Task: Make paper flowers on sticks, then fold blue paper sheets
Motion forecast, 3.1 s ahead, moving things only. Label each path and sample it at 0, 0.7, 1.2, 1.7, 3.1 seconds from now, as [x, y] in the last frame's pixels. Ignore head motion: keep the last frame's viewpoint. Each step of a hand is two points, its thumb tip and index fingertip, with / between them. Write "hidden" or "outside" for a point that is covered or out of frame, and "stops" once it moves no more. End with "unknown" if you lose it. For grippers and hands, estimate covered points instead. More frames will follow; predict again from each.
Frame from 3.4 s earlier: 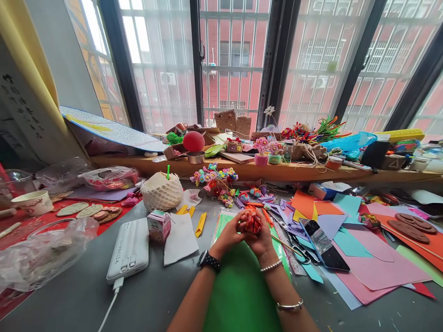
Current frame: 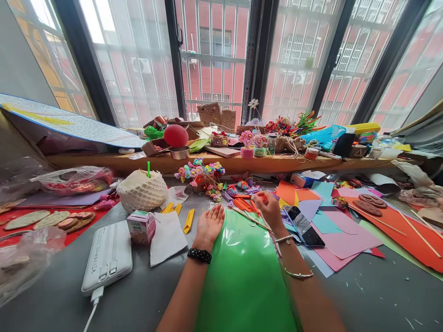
plastic pack of colored paper with green top sheet: [244, 274] [244, 274] [244, 274] [237, 265] [244, 265]
thin wooden stick: [253, 219] [253, 219] [258, 222] [266, 215] hidden
left hand: [212, 212]/[214, 205] [212, 211]/[213, 206] [239, 229]/[228, 215] [234, 240]/[223, 224] [236, 234]/[231, 225]
right hand: [255, 195]/[254, 197] [284, 189]/[281, 190] [247, 217]/[242, 218] [247, 209]/[242, 208] [234, 223]/[240, 228]

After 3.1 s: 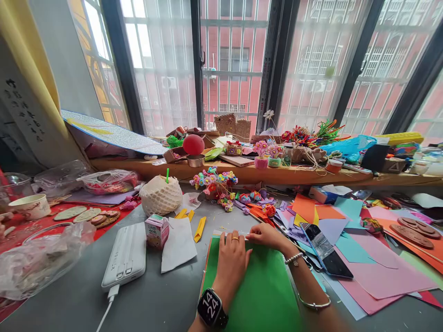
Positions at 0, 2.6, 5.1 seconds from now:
plastic pack of colored paper with green top sheet: [255, 288] [236, 287] [239, 294]
left hand: [248, 249]/[242, 238] [251, 275]/[252, 265] [249, 274]/[252, 261]
right hand: [246, 237]/[251, 243] [283, 286]/[272, 285] unknown

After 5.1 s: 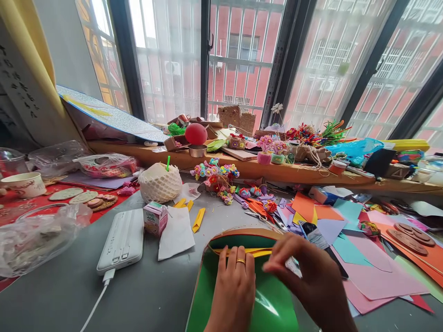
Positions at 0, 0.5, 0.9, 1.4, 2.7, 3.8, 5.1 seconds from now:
plastic pack of colored paper with green top sheet: [249, 293] [244, 291] [243, 290] [244, 292] [244, 296] [244, 293] [253, 271]
blue paper sheet: hidden hidden hidden hidden [233, 242] [234, 243] [245, 198]
left hand: [247, 267]/[250, 254] [250, 272]/[253, 254] [248, 271]/[252, 254] [250, 269]/[253, 252] [254, 276]/[253, 253] [251, 274]/[254, 256] [266, 215]/[256, 217]

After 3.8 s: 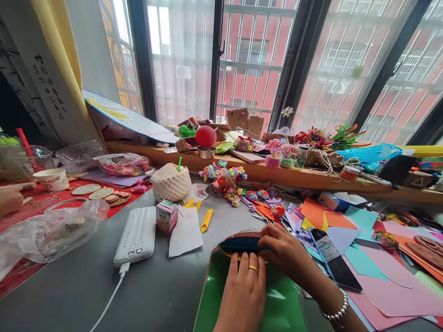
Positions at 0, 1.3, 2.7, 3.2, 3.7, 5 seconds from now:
plastic pack of colored paper with green top sheet: [252, 295] [264, 274] hidden [268, 247] stops
blue paper sheet: [242, 244] [255, 200] [276, 220] [260, 286] [255, 273] [256, 314]
left hand: [259, 276]/[262, 258] [276, 218]/[266, 220] unknown
right hand: [262, 248]/[258, 248] [264, 193]/[264, 196] [332, 211]/[330, 213] [295, 237]/[295, 241] [334, 269]/[298, 235] [269, 277]/[262, 243]

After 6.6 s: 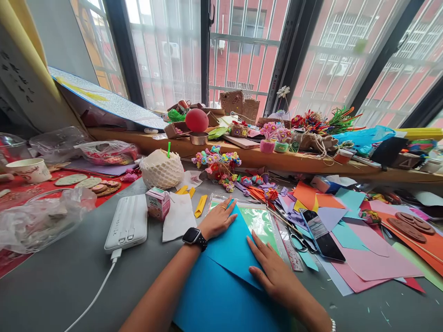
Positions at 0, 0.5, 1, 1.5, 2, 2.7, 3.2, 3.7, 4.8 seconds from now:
blue paper sheet: [228, 275] [222, 270] [220, 263] [227, 270] [262, 267] [243, 274] [260, 266] [252, 267] [252, 261]
left hand: [237, 216]/[237, 202] [238, 217]/[231, 192] [233, 205]/[224, 184] [230, 203]/[226, 192] [241, 228]/[238, 208] [234, 217]/[235, 204] [242, 237]/[237, 205] [228, 208]/[233, 200] [235, 208]/[230, 192]
right hand: [250, 266]/[247, 238] [233, 276]/[239, 240] [237, 278]/[242, 239] [253, 268]/[252, 229] [283, 235]/[272, 211] [270, 266]/[267, 232] [288, 243]/[283, 226] [287, 268]/[264, 247] [256, 222]/[255, 211]

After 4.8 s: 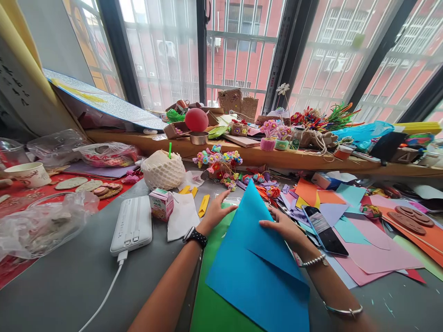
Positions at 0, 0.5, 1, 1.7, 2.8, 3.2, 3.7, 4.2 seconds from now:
blue paper sheet: [258, 258] [259, 251] [268, 251] [265, 253] [265, 249] [266, 251] [264, 249] [256, 246]
left hand: [238, 206]/[232, 190] [253, 218]/[238, 220] [262, 218]/[254, 222] [262, 223]/[259, 226] [254, 232]/[245, 230] [251, 227]/[239, 232] [250, 226]/[240, 231] [243, 209]/[238, 217]
right hand: [260, 220]/[258, 209] [271, 218]/[269, 206] [286, 197]/[279, 194] [294, 200]/[288, 189] [294, 199]/[291, 188] [295, 196]/[292, 187] [295, 196]/[293, 186] [287, 213]/[277, 202]

